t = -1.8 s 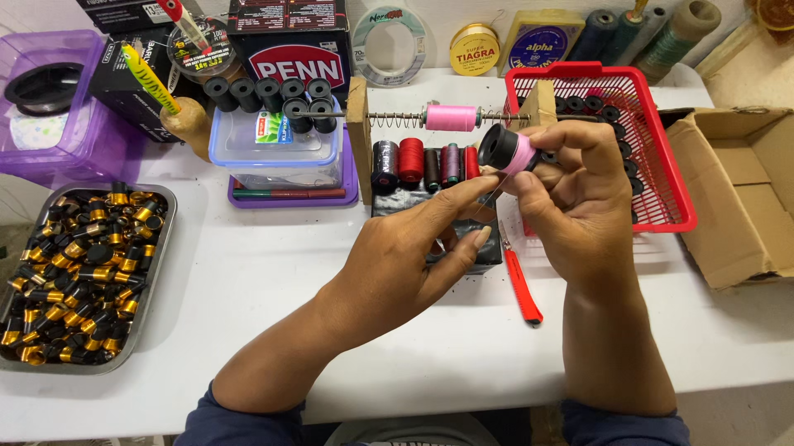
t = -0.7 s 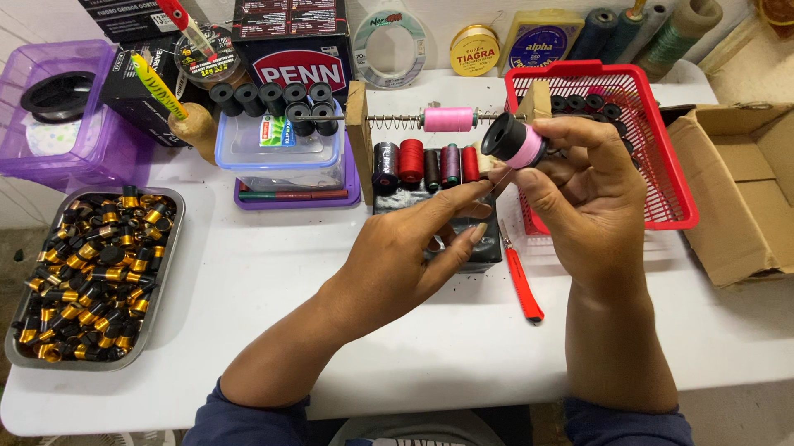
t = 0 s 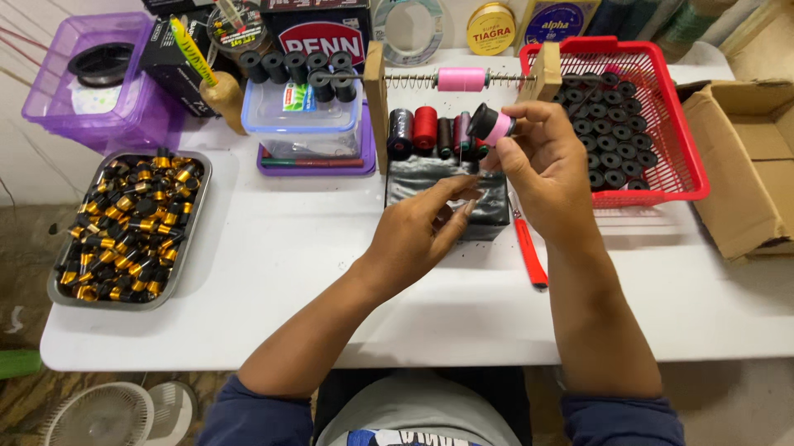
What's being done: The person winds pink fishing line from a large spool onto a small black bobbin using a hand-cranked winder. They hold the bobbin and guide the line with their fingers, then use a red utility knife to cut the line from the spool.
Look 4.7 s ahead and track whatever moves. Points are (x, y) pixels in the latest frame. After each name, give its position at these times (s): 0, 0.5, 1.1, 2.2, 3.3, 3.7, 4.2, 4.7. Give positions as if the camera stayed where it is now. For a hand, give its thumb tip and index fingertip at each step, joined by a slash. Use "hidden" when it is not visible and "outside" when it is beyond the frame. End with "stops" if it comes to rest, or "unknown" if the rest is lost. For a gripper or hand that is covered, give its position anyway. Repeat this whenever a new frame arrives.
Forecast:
small black bobbin with pink thread: (494, 126) (488, 178) (504, 191) (491, 217) (451, 213) (459, 203) (451, 217) (456, 213)
left hand: (471, 208)/(476, 180) (463, 232)/(471, 205) (460, 249)/(470, 218) (436, 231)/(439, 231) (442, 246)/(436, 182) (435, 239)/(438, 247) (450, 242)/(456, 208) (427, 230)/(438, 230)
right hand: (503, 143)/(507, 113) (494, 194)/(503, 167) (524, 179)/(498, 161) (470, 222)/(483, 182) (458, 234)/(460, 198) (464, 216)/(467, 190) (471, 218)/(465, 205) (473, 215)/(471, 198)

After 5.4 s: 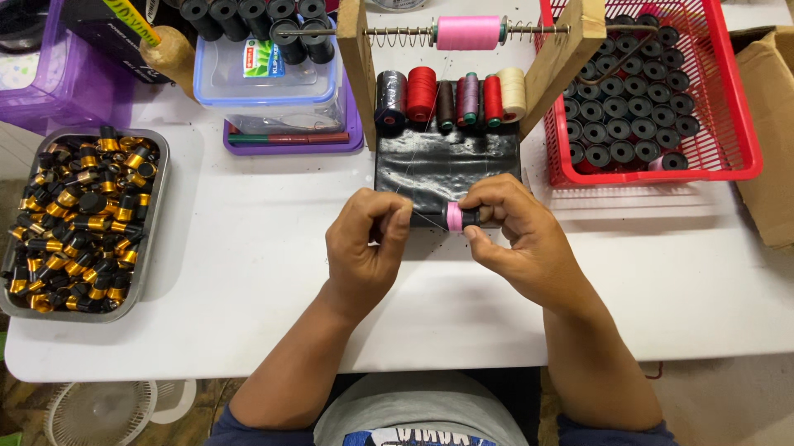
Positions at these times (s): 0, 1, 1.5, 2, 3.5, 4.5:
small black bobbin with pink thread: (459, 217) (449, 231) (466, 205) (461, 212) (424, 231) (505, 170)
left hand: (405, 206)/(409, 206) (406, 189)/(410, 189) (385, 194)/(397, 196) (390, 198)/(399, 199) (389, 179)/(396, 180) (455, 248)/(454, 247)
right hand: (465, 228)/(461, 203) (456, 238)/(441, 219) (462, 213)/(454, 187) (458, 211)/(448, 201) (439, 242)/(436, 214) (524, 178)/(526, 154)

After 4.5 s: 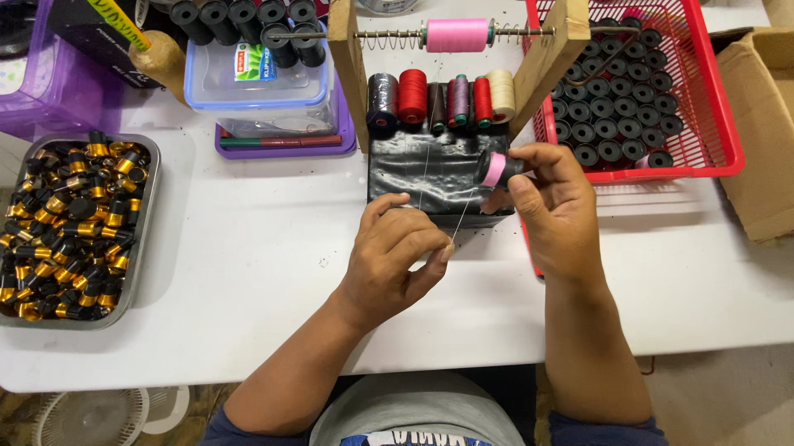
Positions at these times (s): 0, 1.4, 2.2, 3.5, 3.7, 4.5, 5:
small black bobbin with pink thread: (498, 170) (444, 235) (524, 163) (446, 213) (441, 217) (434, 222) (434, 236)
left hand: (450, 246)/(449, 245) (415, 205)/(416, 202) (460, 247)/(460, 240) (420, 228)/(419, 225) (418, 221)/(416, 216) (410, 214)/(409, 209) (411, 205)/(411, 203)
right hand: (517, 177)/(518, 154) (460, 246)/(457, 221) (550, 170)/(551, 152) (460, 213)/(457, 199) (457, 222)/(456, 203) (451, 233)/(447, 209) (449, 247)/(445, 223)

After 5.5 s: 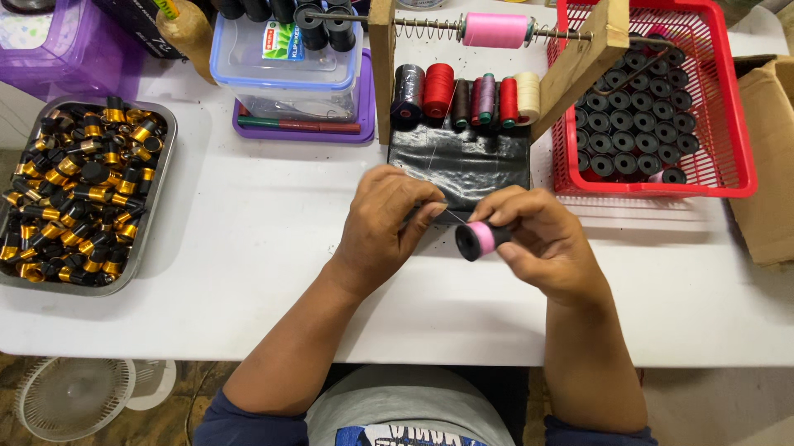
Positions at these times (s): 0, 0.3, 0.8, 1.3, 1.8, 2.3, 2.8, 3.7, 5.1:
small black bobbin with pink thread: (480, 239) (556, 176) (553, 158) (515, 171) (471, 199) (460, 224) (470, 235) (503, 183) (473, 239)
left hand: (443, 205)/(441, 199) (468, 229)/(474, 221) (482, 249)/(483, 245) (473, 249)/(474, 249) (449, 226)/(450, 225) (431, 196)/(434, 195) (438, 196)/(440, 195) (471, 238)/(474, 232) (450, 216)/(443, 210)
right hand: (494, 251)/(496, 227) (585, 185)/(580, 162) (576, 163)/(578, 149) (528, 181)/(535, 158) (482, 212)/(483, 187) (474, 233)/(469, 213) (489, 243)/(483, 224) (520, 188)/(521, 170) (491, 244)/(489, 223)

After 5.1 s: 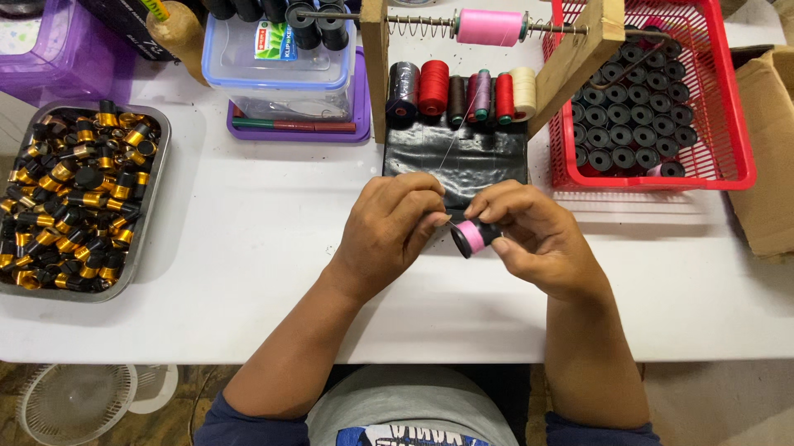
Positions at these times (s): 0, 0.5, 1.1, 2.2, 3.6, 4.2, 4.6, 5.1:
small black bobbin with pink thread: (471, 237) (514, 189) (511, 176) (468, 212) (522, 175) (502, 180) (465, 221) (473, 239)
left hand: (448, 214)/(441, 208) (465, 227)/(475, 209) (471, 233)/(480, 223) (444, 213)/(448, 213) (476, 238)/(484, 228) (469, 242)/(474, 238) (447, 215)/(449, 215) (447, 207)/(445, 208)
right hand: (490, 242)/(488, 220) (530, 207)/(535, 171) (539, 181)/(540, 165) (483, 219)/(484, 202) (544, 181)/(545, 162) (516, 184)/(521, 167) (475, 228)/(478, 203) (485, 244)/(483, 223)

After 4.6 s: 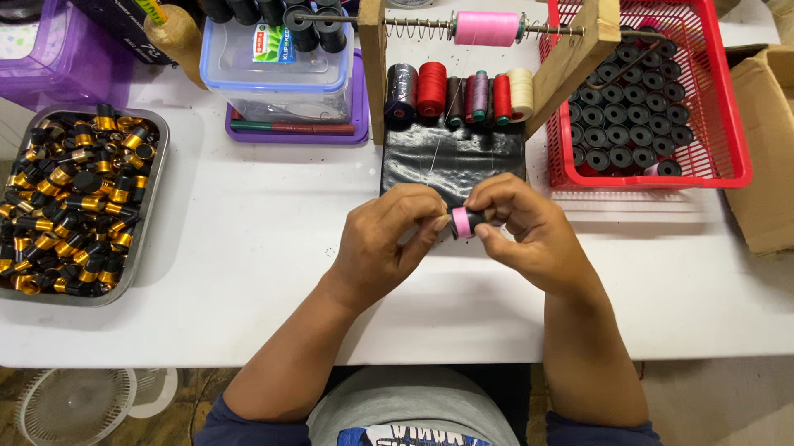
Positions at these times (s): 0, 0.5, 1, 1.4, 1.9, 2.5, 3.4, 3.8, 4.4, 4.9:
small black bobbin with pink thread: (464, 222) (472, 239) (514, 184) (505, 178) (488, 184) (465, 219) (492, 200) (487, 195) (470, 204) (466, 209)
left hand: (446, 216)/(448, 215) (446, 208)/(444, 208) (466, 225)/(473, 217) (468, 230)/(474, 224) (466, 229)/(473, 225) (449, 211)/(453, 213) (467, 228)/(473, 223) (471, 237)/(475, 233) (455, 219)/(461, 219) (453, 215)/(459, 215)
right hand: (474, 229)/(477, 204) (484, 244)/(482, 223) (541, 191)/(538, 172) (530, 176)/(530, 164) (499, 190)/(512, 172) (474, 221)/(478, 198) (513, 197)/(508, 181) (495, 194)/(502, 179) (478, 208)/(483, 189) (476, 212)/(477, 190)

